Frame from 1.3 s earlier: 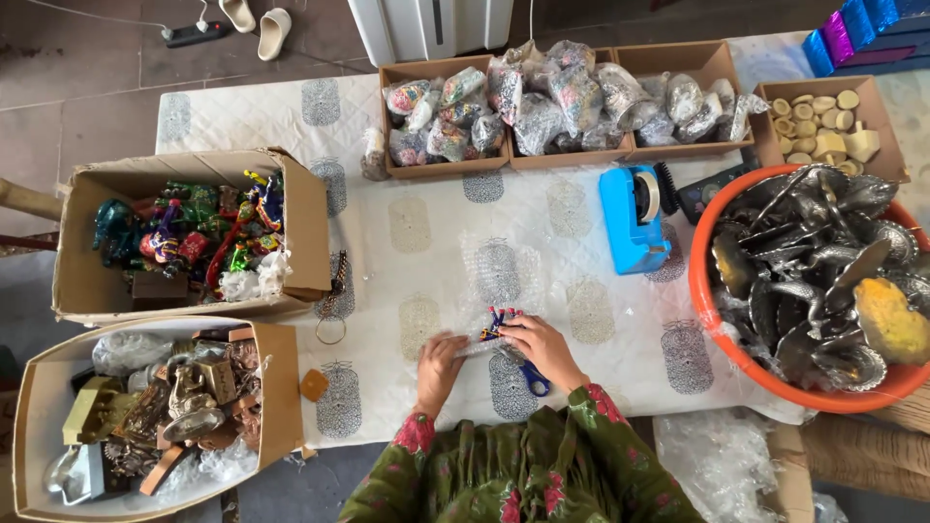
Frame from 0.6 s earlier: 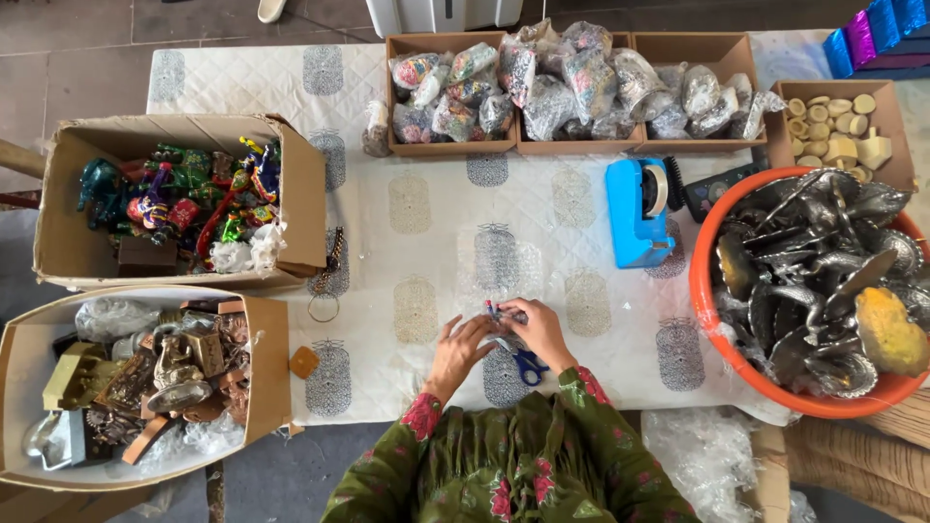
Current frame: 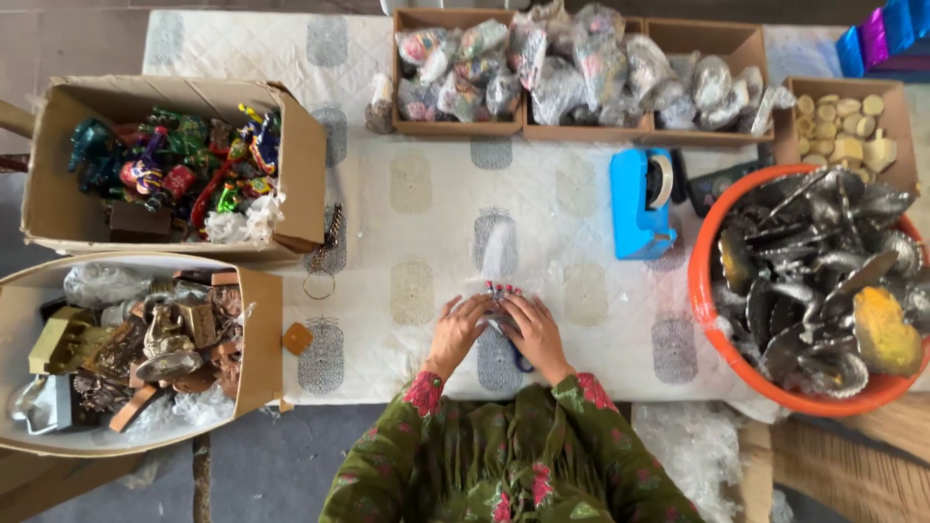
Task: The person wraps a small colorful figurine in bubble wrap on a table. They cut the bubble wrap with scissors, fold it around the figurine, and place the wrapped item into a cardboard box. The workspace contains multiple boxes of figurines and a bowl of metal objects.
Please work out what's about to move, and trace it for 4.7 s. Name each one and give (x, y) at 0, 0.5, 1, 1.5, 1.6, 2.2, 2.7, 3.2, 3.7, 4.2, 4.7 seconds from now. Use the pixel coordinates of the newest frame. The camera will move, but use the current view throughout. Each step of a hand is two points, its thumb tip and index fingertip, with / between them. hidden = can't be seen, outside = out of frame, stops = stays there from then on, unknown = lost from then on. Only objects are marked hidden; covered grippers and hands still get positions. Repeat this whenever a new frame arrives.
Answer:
clear bubble wrap sheet: (497, 279) (493, 276) (497, 281) (498, 287) (499, 287) (489, 294) (510, 295) (509, 288) (507, 291) stops
left hand: (487, 325)/(491, 303) (487, 322)/(491, 299) (489, 309)/(492, 291) (490, 305)/(488, 290) (489, 307)/(487, 293) (464, 317)/(453, 289) (508, 334)/(503, 287) (513, 333)/(506, 286) (513, 331)/(507, 284) (505, 325)/(486, 283) (486, 297)/(481, 287)
right hand: (503, 326)/(503, 299) (506, 319)/(502, 298) (508, 308)/(506, 286) (510, 297)/(516, 293) (513, 296)/(519, 295) (516, 296)/(518, 291) (535, 291)/(539, 284) (517, 269)/(525, 255) (509, 300)/(518, 276) (525, 310)/(521, 274) (520, 299)/(528, 282)

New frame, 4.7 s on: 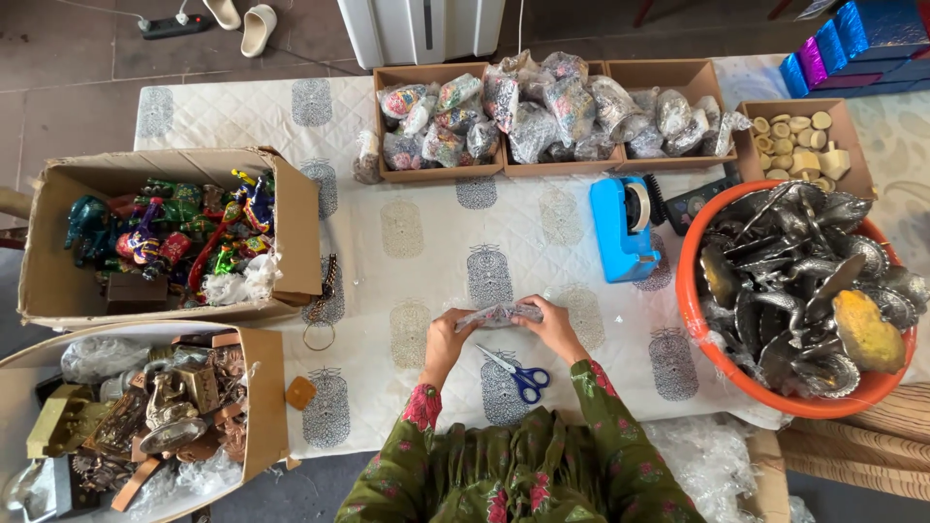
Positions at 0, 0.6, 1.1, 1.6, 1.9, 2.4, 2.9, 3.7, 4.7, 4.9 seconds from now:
clear bubble wrap sheet: (496, 315) (489, 314) (502, 303) hidden hidden hidden (487, 326) (488, 327) (496, 338) (503, 340)
left hand: (479, 322)/(474, 312) (473, 323)/(454, 313) (500, 319)/(489, 289) (500, 322)/(490, 291) (498, 327)/(489, 297) (494, 325)/(487, 296) (489, 348)/(479, 315) (478, 329)/(471, 308) (501, 357)/(493, 315) (497, 355)/(493, 314)
right hand: (512, 321)/(519, 303) (506, 311)/(521, 299) (506, 303)/(522, 276) (480, 316)/(484, 283) (480, 316)/(481, 285) (479, 315)/(481, 285) (474, 339)/(486, 286) (494, 339)/(494, 313) (497, 337)/(501, 299) (504, 355)/(506, 314)

